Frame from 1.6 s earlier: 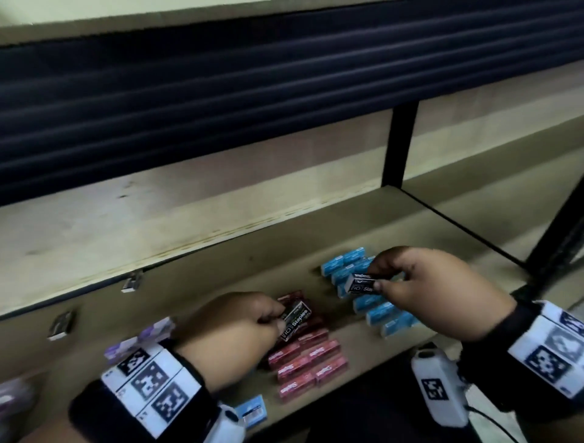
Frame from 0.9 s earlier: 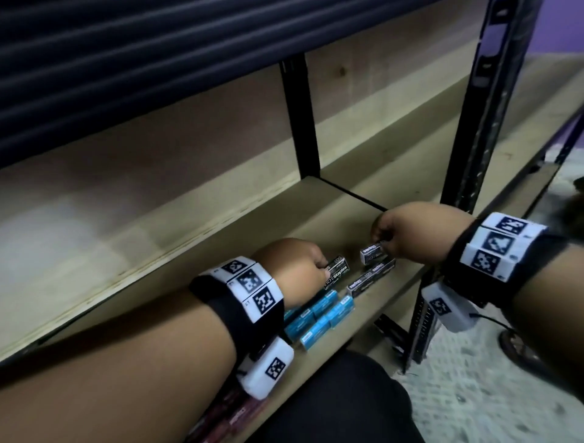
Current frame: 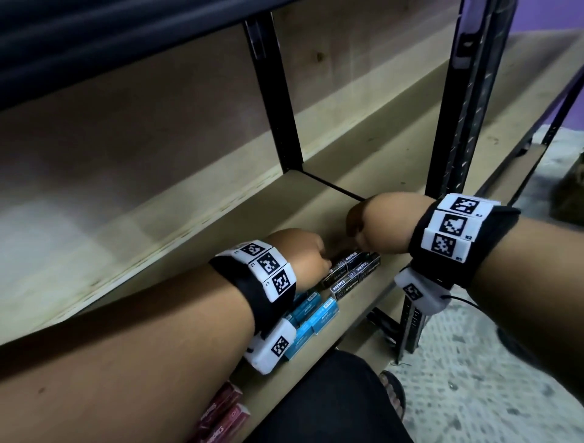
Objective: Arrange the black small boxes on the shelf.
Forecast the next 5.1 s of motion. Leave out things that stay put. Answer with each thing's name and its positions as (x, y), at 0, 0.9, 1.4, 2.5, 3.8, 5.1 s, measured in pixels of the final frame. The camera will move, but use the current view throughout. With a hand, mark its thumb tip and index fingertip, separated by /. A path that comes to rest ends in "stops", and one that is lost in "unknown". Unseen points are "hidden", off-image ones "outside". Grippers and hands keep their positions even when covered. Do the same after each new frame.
left hand: (330, 262)/(320, 257) (99, 437)/(108, 409) outside outside outside outside
right hand: (356, 240)/(361, 240) (149, 396)/(128, 373) outside outside outside outside

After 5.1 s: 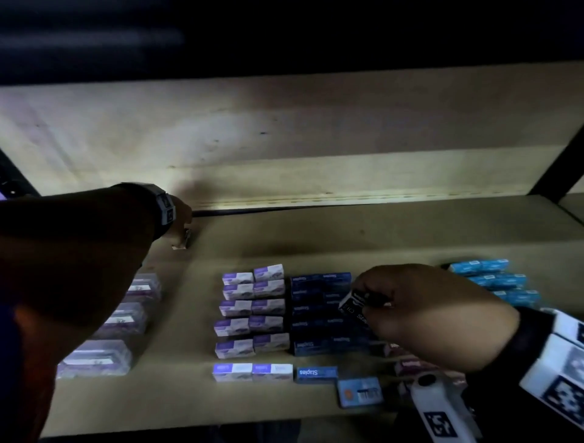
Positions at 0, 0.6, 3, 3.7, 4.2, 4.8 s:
small black staples box: (356, 306) (367, 305) outside hidden hidden hidden
left hand: (188, 238)/(187, 217) (212, 222)/(192, 228) outside/(579, 293) (452, 314)/(444, 305) (322, 362)/(320, 329) (314, 372)/(308, 352)
right hand: (362, 311)/(347, 293) (370, 310)/(356, 289) outside (500, 328)/(476, 296) (385, 391)/(379, 362) (357, 393)/(357, 376)

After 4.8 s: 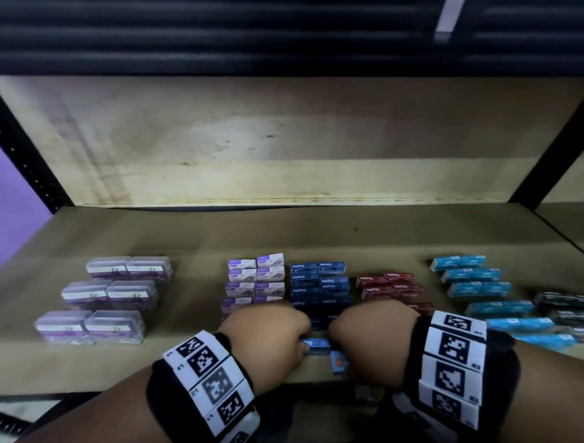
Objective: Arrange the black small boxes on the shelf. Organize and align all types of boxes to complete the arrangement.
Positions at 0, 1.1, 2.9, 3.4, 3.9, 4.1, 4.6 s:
blue staples box with orange sticker: (339, 362) (343, 342) hidden hidden hidden hidden hidden
bunch of clear plastic boxes with purple labels: (109, 299) (109, 299) (140, 303) (123, 310) (131, 311) (133, 300) (134, 270)
left hand: (309, 340)/(304, 325) (295, 322)/(292, 300) unknown
right hand: (347, 359)/(347, 346) (333, 312)/(327, 303) (138, 272)/(153, 274) (111, 342)/(117, 291) (124, 335)/(133, 293) (129, 323)/(134, 294) (138, 286)/(140, 263)

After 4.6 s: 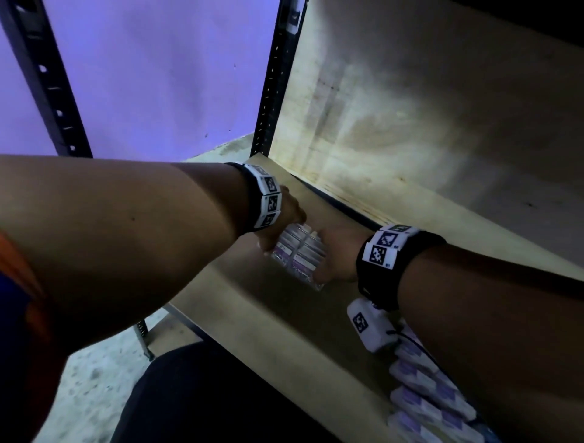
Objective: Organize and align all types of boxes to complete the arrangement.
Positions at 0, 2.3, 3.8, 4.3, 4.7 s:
bunch of purple and white small boxes: (429, 393) (440, 420) (409, 417) (409, 420) (407, 423)
left hand: (266, 257)/(292, 227) (414, 351)/(403, 348) (382, 438)/(393, 375) (381, 436)/(395, 375) outside/(382, 374)
right hand: (313, 281)/(316, 254) outside/(534, 394) outside/(415, 418) outside/(414, 414) outside/(422, 421)

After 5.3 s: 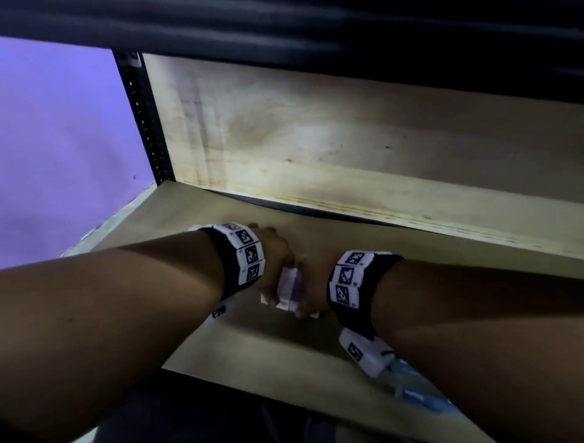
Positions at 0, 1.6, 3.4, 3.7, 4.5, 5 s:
bunch of purple and white small boxes: (290, 290) (288, 269) stops
bunch of dark blue staples boxes: (413, 384) (413, 384) (441, 380) (438, 381) (392, 374) (396, 374)
left hand: (275, 305)/(277, 279) (400, 287)/(393, 279) (414, 346)/(401, 348) (426, 419)/(410, 350) (381, 404)/(388, 339) (388, 403)/(397, 335)
right hand: (298, 308)/(297, 282) (475, 301)/(459, 295) (465, 366)/(482, 369) outside/(465, 384) (412, 419)/(396, 356) (407, 415)/(392, 344)

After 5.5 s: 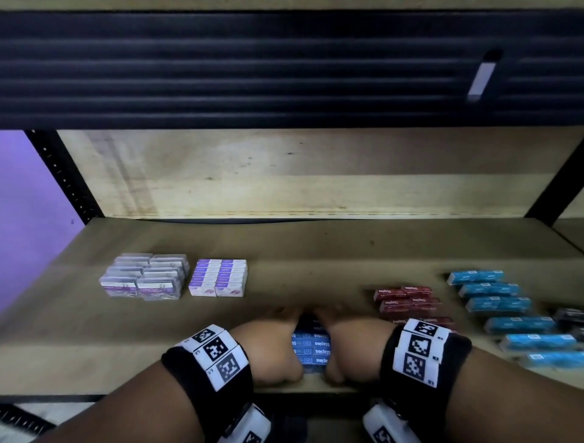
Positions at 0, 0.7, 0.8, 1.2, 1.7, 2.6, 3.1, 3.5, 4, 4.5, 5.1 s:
bunch of dark blue staples boxes: (311, 343) (303, 337) (296, 328) (272, 283) (274, 278) stops
bunch of red staples boxes: (410, 305) (410, 305) (410, 305) (410, 305) (410, 305) (410, 305) (481, 326) (481, 334) (526, 348) (516, 354) (368, 353)
left hand: (302, 365)/(311, 314) (286, 363)/(283, 314) (279, 336)/(272, 301) (256, 301)/(256, 283) (258, 290)/(259, 271) (379, 279)/(372, 284) (382, 283)/(371, 291) (380, 294)/(373, 300) (418, 334)/(408, 324) (420, 381)/(407, 334) (326, 373)/(325, 318)
right hand: (328, 374)/(310, 323) (312, 370)/(314, 328) (300, 354)/(300, 318) unknown

